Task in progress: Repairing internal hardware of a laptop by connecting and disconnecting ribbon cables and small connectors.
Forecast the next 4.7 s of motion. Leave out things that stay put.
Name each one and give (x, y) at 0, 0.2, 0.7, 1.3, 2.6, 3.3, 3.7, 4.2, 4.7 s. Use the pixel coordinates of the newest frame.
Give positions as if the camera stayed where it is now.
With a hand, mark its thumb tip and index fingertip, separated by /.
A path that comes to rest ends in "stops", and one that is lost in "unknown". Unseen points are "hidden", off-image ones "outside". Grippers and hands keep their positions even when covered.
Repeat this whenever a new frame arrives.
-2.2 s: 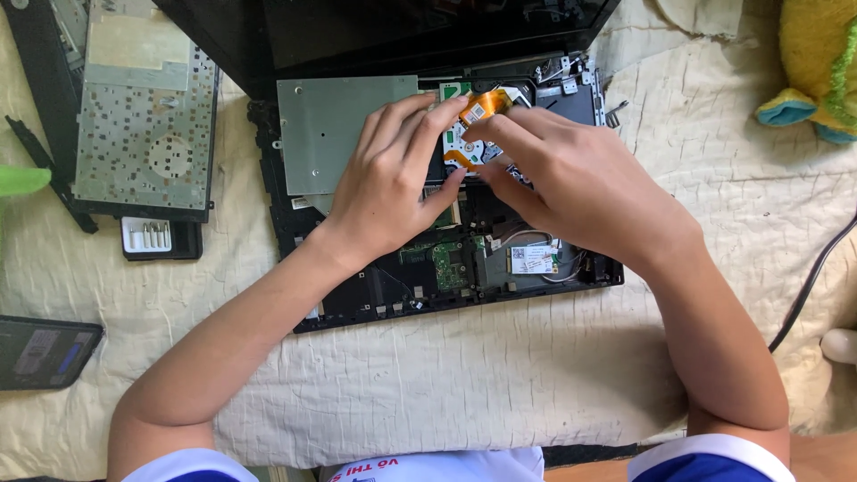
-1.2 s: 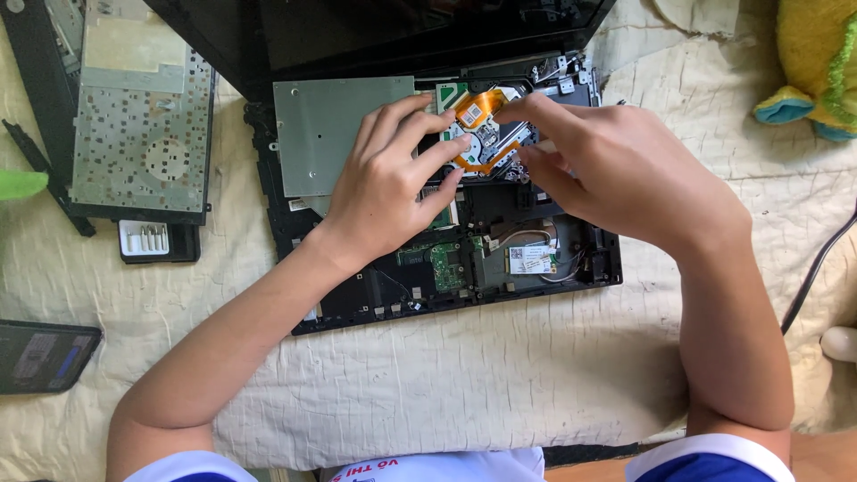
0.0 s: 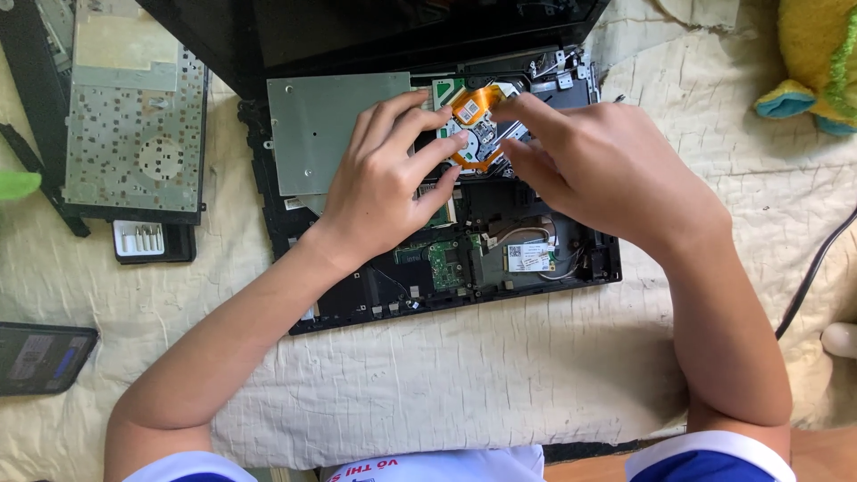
left hand: (450, 163)/(462, 135) (450, 165)/(461, 138) (450, 165)/(461, 135) (449, 166)/(463, 135) (449, 159)/(459, 128) (445, 153)/(457, 125) (446, 153)/(457, 125) (445, 148)/(456, 116) (450, 153)/(457, 117)
right hand: (515, 147)/(504, 106) (522, 152)/(492, 115) (517, 150)/(506, 105) (515, 140)/(511, 122) (513, 141)/(532, 136) (519, 148)/(504, 115) (519, 149)/(492, 116) (514, 138)/(503, 100) (534, 128)/(528, 98)

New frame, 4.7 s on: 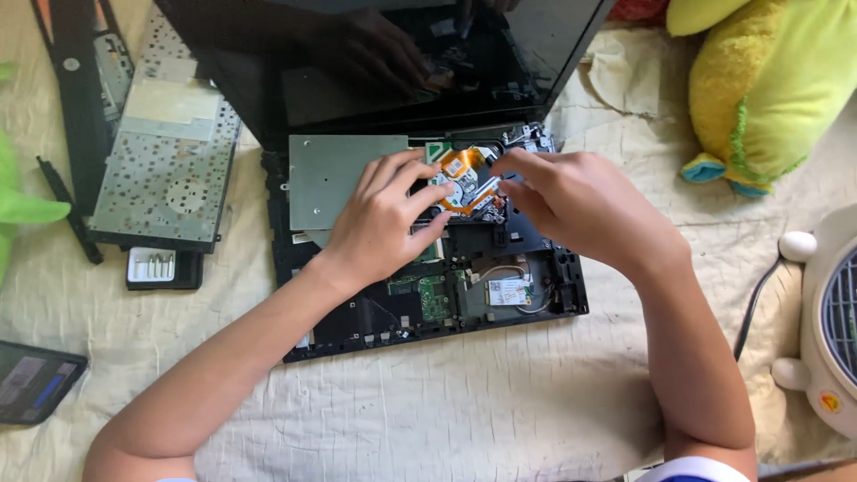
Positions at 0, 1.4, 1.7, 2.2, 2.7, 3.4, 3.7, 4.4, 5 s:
right hand: (510, 191)/(505, 169) (494, 173)/(483, 172) (486, 188)/(488, 181) (493, 179)/(497, 165) (492, 184)/(494, 180) (506, 184)/(503, 177) (505, 182)/(495, 169) (501, 188)/(485, 167) (498, 182)/(483, 163)

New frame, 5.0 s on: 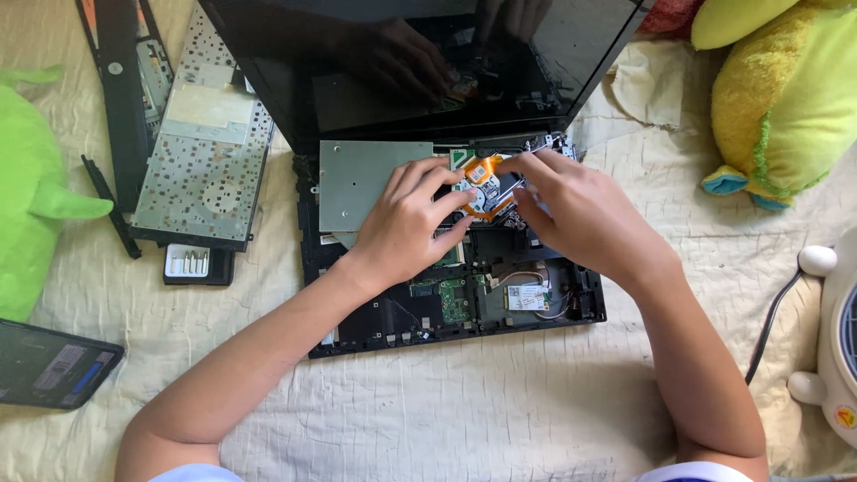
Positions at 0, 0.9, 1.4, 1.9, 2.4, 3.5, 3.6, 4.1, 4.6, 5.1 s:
small white precision screwdriver: hidden hidden (523, 171) (527, 172) (538, 169) (510, 185) (511, 186) (514, 185) (512, 186) (492, 195)
left hand: (471, 216)/(468, 196) (520, 349)/(553, 315) (459, 471)/outside (452, 440)/outside (460, 232)/(465, 214) (464, 223)/(461, 207) stops
right hand: (520, 192)/(506, 173) (522, 198)/(518, 182) (527, 177)/(520, 162) (507, 178)/(505, 155) (528, 170)/(527, 148) (496, 181)/(489, 183) (495, 181)/(488, 183) (498, 180)/(492, 183) (499, 180)/(491, 185) (490, 189)/(484, 192)

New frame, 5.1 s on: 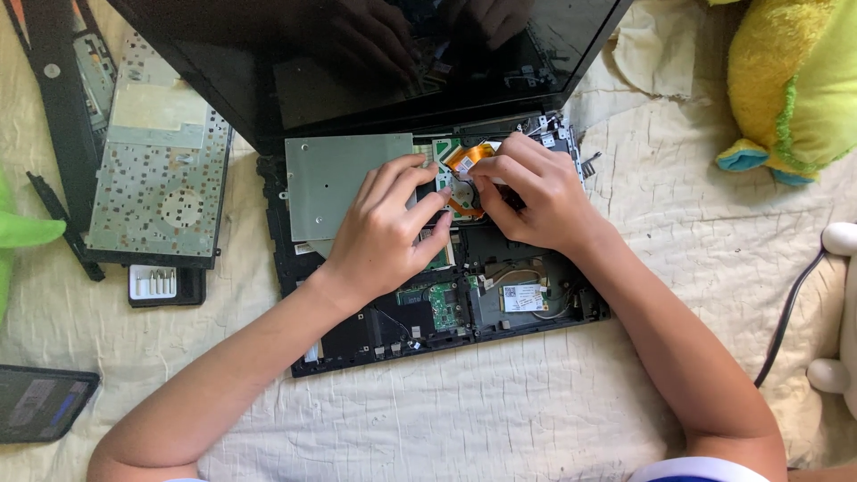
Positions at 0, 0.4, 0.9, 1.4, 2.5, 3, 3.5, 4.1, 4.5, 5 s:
small white precision screwdriver: (479, 177) (481, 176) (516, 147) (529, 133) (508, 143) (510, 145) (527, 139) (534, 143) (531, 136) (530, 136)
left hand: (450, 208)/(449, 191) (450, 209)/(447, 193) (449, 210)/(448, 192) (457, 217)/(466, 178) (458, 220)/(455, 181) stops
right hand: (478, 171)/(471, 174) (483, 168)/(474, 174) (510, 144)/(500, 147) (506, 129)/(507, 127) (496, 138)/(495, 140) (495, 137)/(494, 139) (504, 137)/(510, 127) (510, 144)/(521, 142) (511, 136)/(517, 133) (511, 134)/(514, 125)

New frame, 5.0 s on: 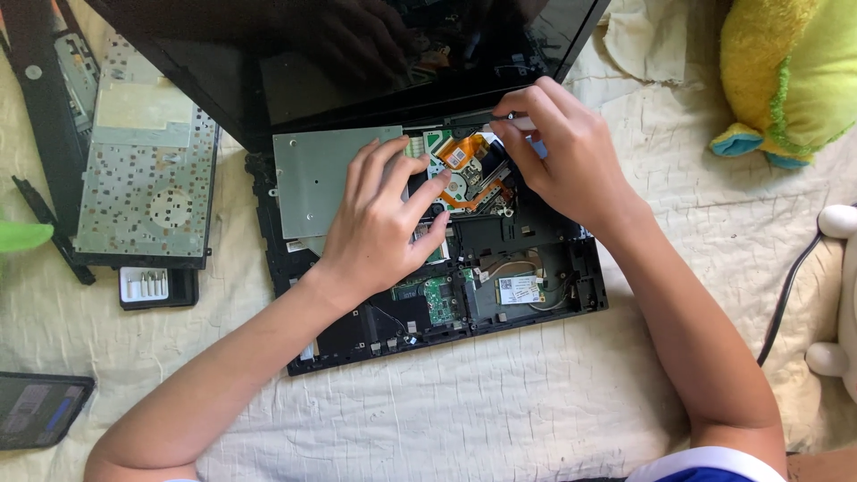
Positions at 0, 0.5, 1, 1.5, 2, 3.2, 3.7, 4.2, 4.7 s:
small white precision screwdriver: (520, 125) (512, 128) (512, 130) (541, 128) (541, 127) (521, 181) (513, 174) (524, 178) (518, 192)
left hand: (440, 210)/(445, 174) (438, 211)/(442, 173) (438, 210)/(442, 172) (437, 213)/(443, 174) (438, 212)/(443, 176) (450, 220)/(453, 184) (453, 228)/(453, 186) stops
right hand: (500, 123)/(502, 114) (495, 125)/(491, 109) (493, 130)/(494, 118) (525, 131)/(516, 108) (524, 128)/(522, 108) (507, 187)/(521, 179) (487, 171)/(522, 173) (511, 187)/(517, 186) (520, 200)/(522, 195)

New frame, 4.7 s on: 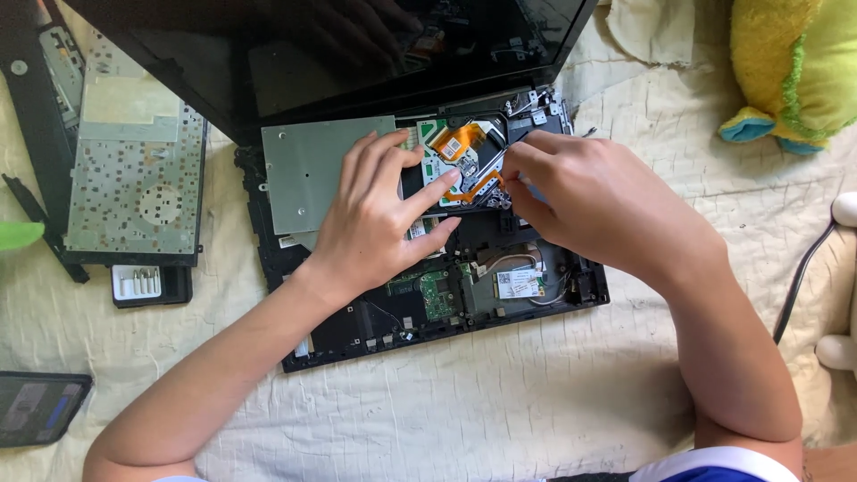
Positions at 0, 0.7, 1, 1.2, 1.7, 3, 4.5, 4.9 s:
right hand: (522, 187)/(524, 181) (496, 173)/(525, 173) (500, 182)/(527, 180) (505, 185)/(509, 182) (503, 173)/(529, 170) (500, 179)/(514, 155) (520, 168)/(516, 154) (524, 172)/(503, 149)

